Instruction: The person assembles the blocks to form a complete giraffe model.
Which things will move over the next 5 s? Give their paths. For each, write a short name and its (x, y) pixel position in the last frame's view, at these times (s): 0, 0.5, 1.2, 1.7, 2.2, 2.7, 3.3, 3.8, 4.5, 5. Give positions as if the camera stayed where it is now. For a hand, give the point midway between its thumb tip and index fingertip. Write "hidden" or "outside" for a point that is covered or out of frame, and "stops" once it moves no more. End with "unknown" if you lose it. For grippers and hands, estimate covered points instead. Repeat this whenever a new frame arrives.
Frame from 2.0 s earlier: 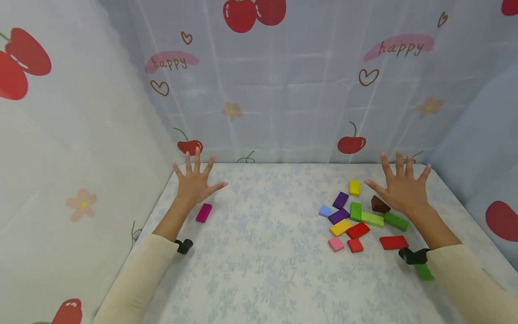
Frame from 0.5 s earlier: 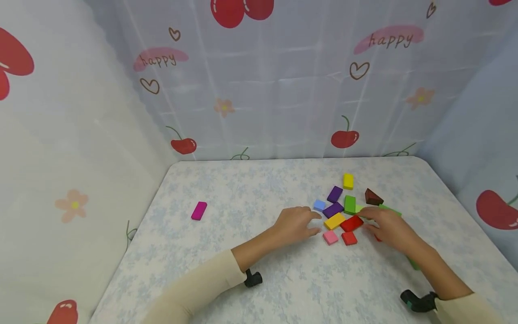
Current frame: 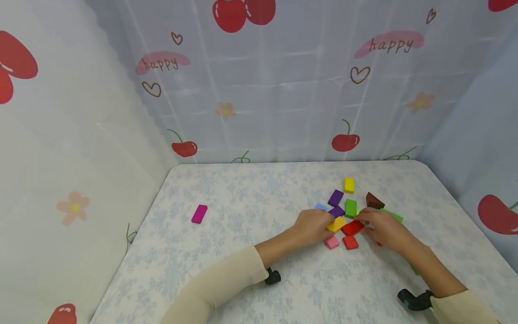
orange-yellow rectangular block: (337, 224) (337, 224) (312, 227) (276, 228) (267, 226) (266, 228) stops
red rectangular block: (352, 228) (351, 229) (349, 228) (316, 240) (288, 249) (277, 248) (273, 245) (268, 242) (264, 238) (264, 237)
left hand: (335, 231) (332, 229) (305, 232) (275, 229) (264, 228) stops
right hand: (360, 227) (358, 229) (356, 232) (324, 243) (296, 252) (284, 252) (282, 249) (275, 245) (271, 240) (271, 240)

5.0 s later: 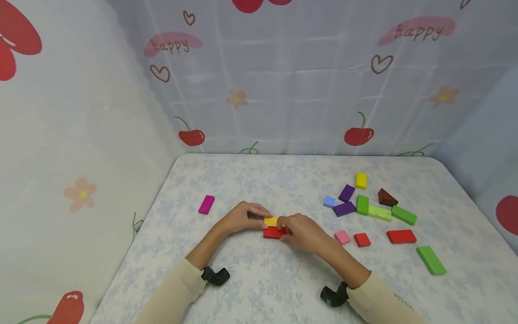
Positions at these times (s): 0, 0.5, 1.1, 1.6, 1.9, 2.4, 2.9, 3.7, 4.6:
purple rectangular block: (344, 209) (344, 209) (344, 209) (343, 210) (344, 210) (343, 211) (342, 213) (339, 207) (314, 226)
right hand: (281, 235) (296, 226) (340, 211) (353, 207) (352, 210) (351, 213) (350, 215) (349, 209) (322, 228)

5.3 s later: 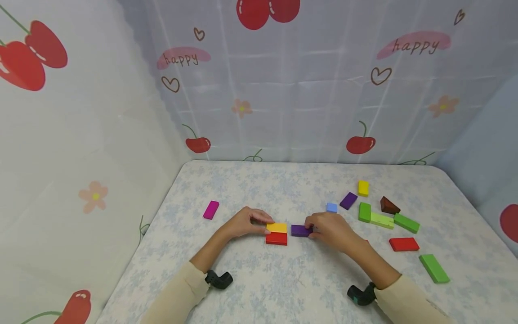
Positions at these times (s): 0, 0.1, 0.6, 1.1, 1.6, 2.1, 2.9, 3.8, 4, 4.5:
lime green rectangular block: (382, 221) (382, 221) (382, 221) (382, 221) (382, 221) (382, 221) (377, 217) (344, 218) (334, 224) (315, 240)
right hand: (310, 235) (309, 235) (305, 234) (313, 231) (342, 217) (368, 215) (379, 220) (344, 221) (335, 227) (317, 242)

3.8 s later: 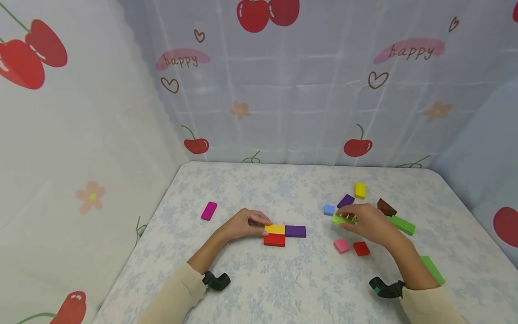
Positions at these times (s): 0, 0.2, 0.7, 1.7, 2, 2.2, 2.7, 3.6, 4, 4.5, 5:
lime green rectangular block: (342, 220) (332, 226) (313, 241) (309, 248) (308, 248) (305, 246) (300, 242) (295, 241) stops
right hand: (341, 223) (333, 228) (314, 244) (322, 250) (318, 253) (316, 250) (310, 247) (304, 245) (308, 244) (336, 240) (364, 241)

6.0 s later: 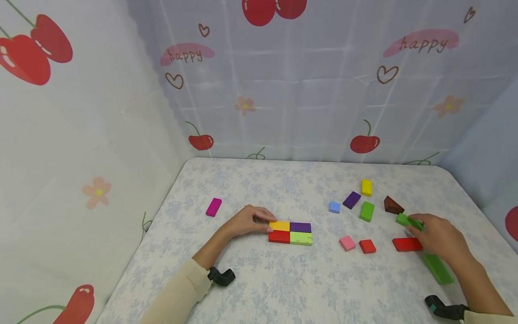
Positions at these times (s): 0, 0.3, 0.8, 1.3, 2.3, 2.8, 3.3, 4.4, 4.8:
long green block: (409, 222) (407, 223) (403, 224) (369, 230) (310, 264) (293, 267) (288, 266) (275, 258) (274, 254)
right hand: (412, 226) (412, 227) (408, 228) (373, 235) (314, 270) (298, 272) (292, 274) (280, 265) (277, 260)

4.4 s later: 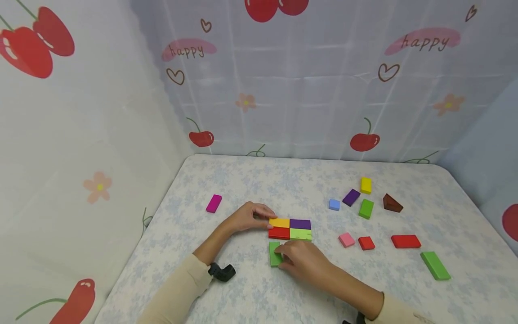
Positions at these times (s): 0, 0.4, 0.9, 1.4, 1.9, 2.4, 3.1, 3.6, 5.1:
long green block: (435, 265) (435, 265) (435, 265) (435, 265) (435, 265) (435, 265) (435, 265) (434, 266) (380, 255)
right hand: (280, 261) (277, 256) (277, 254) (291, 245) (329, 236) (381, 238) (433, 259) (431, 263) (379, 258)

